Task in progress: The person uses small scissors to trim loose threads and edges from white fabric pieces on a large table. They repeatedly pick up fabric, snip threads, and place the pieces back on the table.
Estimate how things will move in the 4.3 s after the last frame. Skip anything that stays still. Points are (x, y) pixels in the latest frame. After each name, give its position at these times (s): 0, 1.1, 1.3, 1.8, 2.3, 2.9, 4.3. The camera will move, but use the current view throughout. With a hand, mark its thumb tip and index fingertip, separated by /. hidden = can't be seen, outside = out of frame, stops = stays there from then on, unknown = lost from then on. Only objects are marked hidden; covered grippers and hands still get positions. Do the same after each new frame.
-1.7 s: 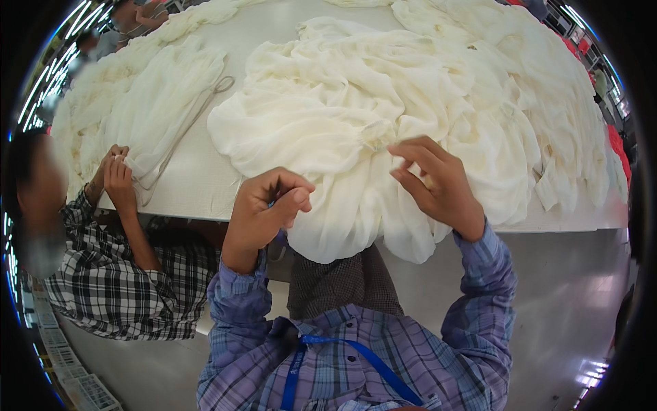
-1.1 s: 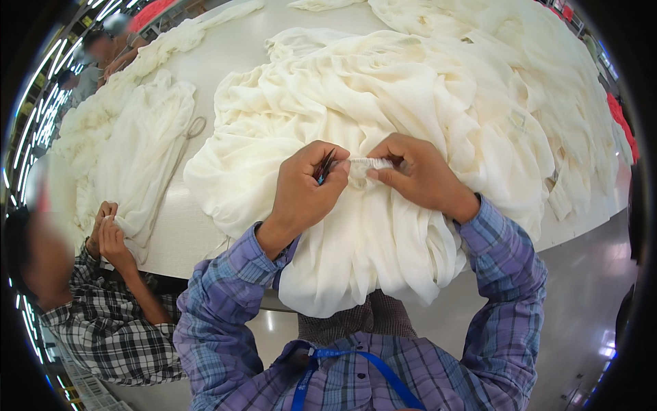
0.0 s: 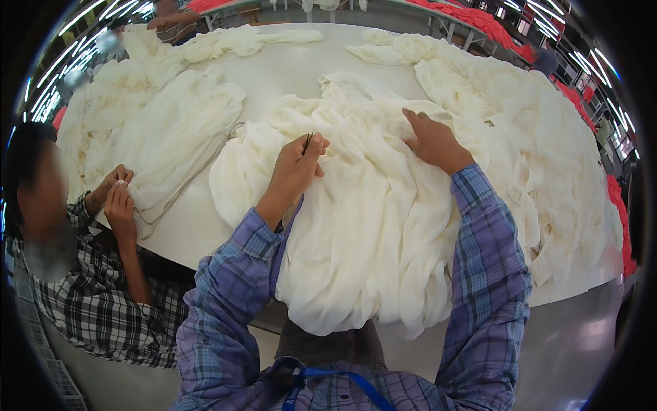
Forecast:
small thread scissors on a purple strap: (306, 145) (323, 169) (325, 169) (329, 175) (305, 153) (282, 138) (265, 136)
white garment with gathered elastic edges: (354, 200) (361, 214) (363, 215) (370, 219) (361, 218) (359, 217) (355, 219)
left hand: (321, 134)/(327, 147) (341, 166)/(328, 184) (340, 170)/(334, 180) (339, 177)/(337, 178) (315, 151)/(311, 145) (299, 144)/(290, 142) (294, 136)/(285, 129)
right hand: (408, 137)/(409, 114) (418, 195)/(427, 188) (426, 188)/(432, 189) (423, 200)/(427, 200) (449, 181)/(443, 187) (476, 165)/(464, 173) (469, 167)/(460, 179)

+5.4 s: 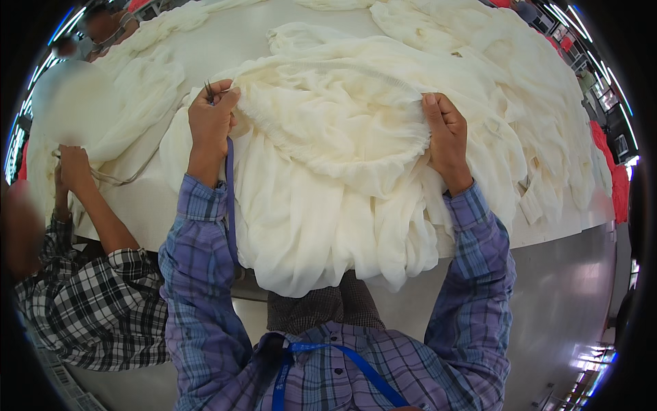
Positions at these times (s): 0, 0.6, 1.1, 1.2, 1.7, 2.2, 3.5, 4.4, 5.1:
small thread scissors on a purple strap: (209, 94) (208, 96) (209, 96) (210, 97) (216, 101) (238, 99) (341, 250) (329, 261) (327, 263)
white garment with gathered elastic edges: (328, 164) (333, 164) (337, 159) (341, 157) (346, 158) (357, 153) (337, 169) (335, 185) (338, 185)
left hand: (239, 90)/(231, 86) (237, 91)/(230, 87) (235, 92)/(229, 87) (235, 93)/(229, 87) (230, 91)/(224, 83) (252, 91)/(248, 81) (370, 255)/(372, 251) (358, 263)/(363, 261) (358, 266)/(362, 261)
right hand: (426, 95)/(413, 103) (423, 94)/(410, 94) (416, 98)/(406, 94) (406, 102)/(398, 95) (402, 202)/(405, 178) (468, 154)/(479, 133) (388, 266)/(403, 245) (380, 288)/(377, 280) (375, 293)/(380, 276)

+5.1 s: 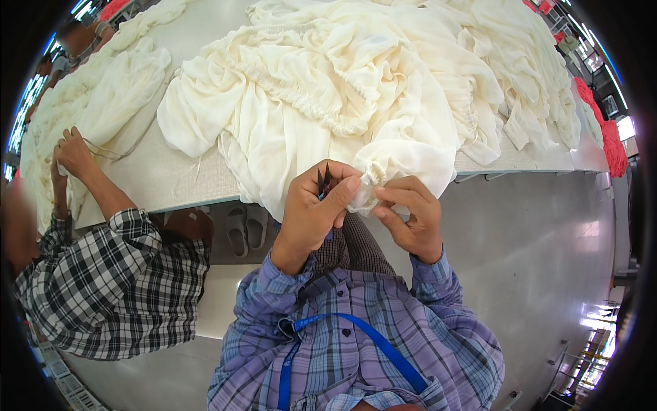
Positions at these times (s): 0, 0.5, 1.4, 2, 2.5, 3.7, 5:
small thread scissors on a purple strap: (323, 182) (332, 199) (337, 216) (345, 213) (336, 210) stops
white garment with gathered elastic edges: (323, 108) (326, 108) (326, 105) (325, 105) (329, 105) (313, 110) (297, 89)
left hand: (353, 178)/(357, 178) (366, 198)/(367, 194) (366, 203)/(363, 189) (364, 197)/(365, 191) (365, 196)/(354, 204) (363, 201)/(354, 205) (353, 210)/(345, 213)
right hand: (375, 212)/(377, 190) (374, 199)/(376, 176) (383, 190)/(383, 180) (377, 192)/(376, 180) (368, 193)/(367, 175) (429, 162)/(428, 143) (403, 14)/(394, 3)

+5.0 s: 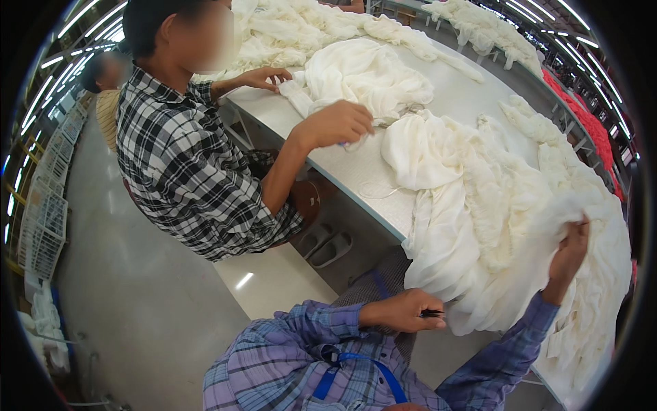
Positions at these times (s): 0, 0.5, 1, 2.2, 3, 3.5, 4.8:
small thread scissors on a purple strap: (431, 313) (435, 285) hidden hidden (486, 178) (491, 159) hidden
white garment with gathered elastic edges: (477, 211) (474, 213) (489, 228) (502, 248) (511, 270) (519, 269) (472, 238)
left hand: (440, 325)/(432, 321) (452, 297)/(445, 296) (458, 218)/(449, 228) (510, 219)/(500, 229) (499, 181)/(490, 198) (510, 143)/(505, 164) (417, 337)/(425, 325)
right hand: (572, 226)/(574, 211) (536, 264)/(539, 242) unknown

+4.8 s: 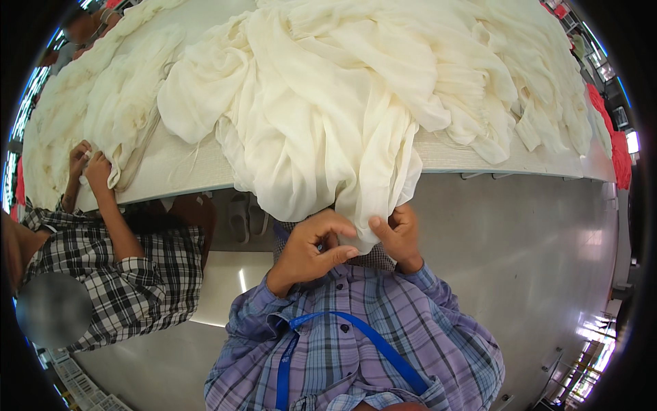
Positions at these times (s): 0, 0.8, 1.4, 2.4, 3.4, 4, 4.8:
small thread scissors on a purple strap: hidden (279, 202) (298, 244) (292, 217) (254, 209) (252, 214) (311, 248)
white garment with gathered elastic edges: (323, 108) (295, 108) (298, 114) (312, 94) (304, 97) (304, 104) (306, 110)
left hand: (356, 257)/(353, 238) (297, 190)/(307, 190) (344, 248)/(324, 205) (328, 192)/(296, 168) (284, 178)/(274, 173) (276, 186)/(268, 184) (343, 253)/(334, 225)
right hand: (372, 219)/(370, 195) (359, 224)/(366, 196) (357, 202)/(362, 176) (342, 178)/(328, 135) (347, 206)/(359, 200) (360, 231)/(361, 228) (384, 251)/(386, 251)

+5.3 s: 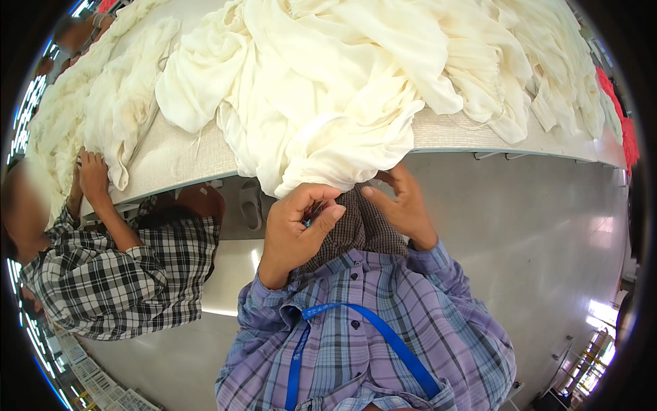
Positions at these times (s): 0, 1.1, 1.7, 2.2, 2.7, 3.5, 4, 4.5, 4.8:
small thread scissors on a purple strap: (308, 218) (319, 220) (282, 218) (271, 208) (327, 226) (297, 232) (221, 103) (227, 110) (225, 117)
white garment with gathered elastic edges: (308, 90) (293, 83) (290, 86) (304, 85) (296, 90) (288, 83) (308, 37) (298, 46) (313, 50)
left hand: (341, 209)/(335, 193) (350, 210)/(346, 181) (317, 200)/(307, 203) (304, 189)/(286, 172) (357, 218)/(354, 203) (349, 236)/(292, 178) (252, 85)/(249, 73) (254, 90)/(254, 82) (256, 98)/(254, 87)
right hand: (368, 184)/(370, 161) (363, 170)/(343, 176) (362, 172)/(346, 185) (382, 170)/(356, 179) (341, 236)/(336, 206) (406, 131)/(347, 112) (442, 52)/(416, 42) (413, 93)/(417, 74) (397, 107)/(403, 82)

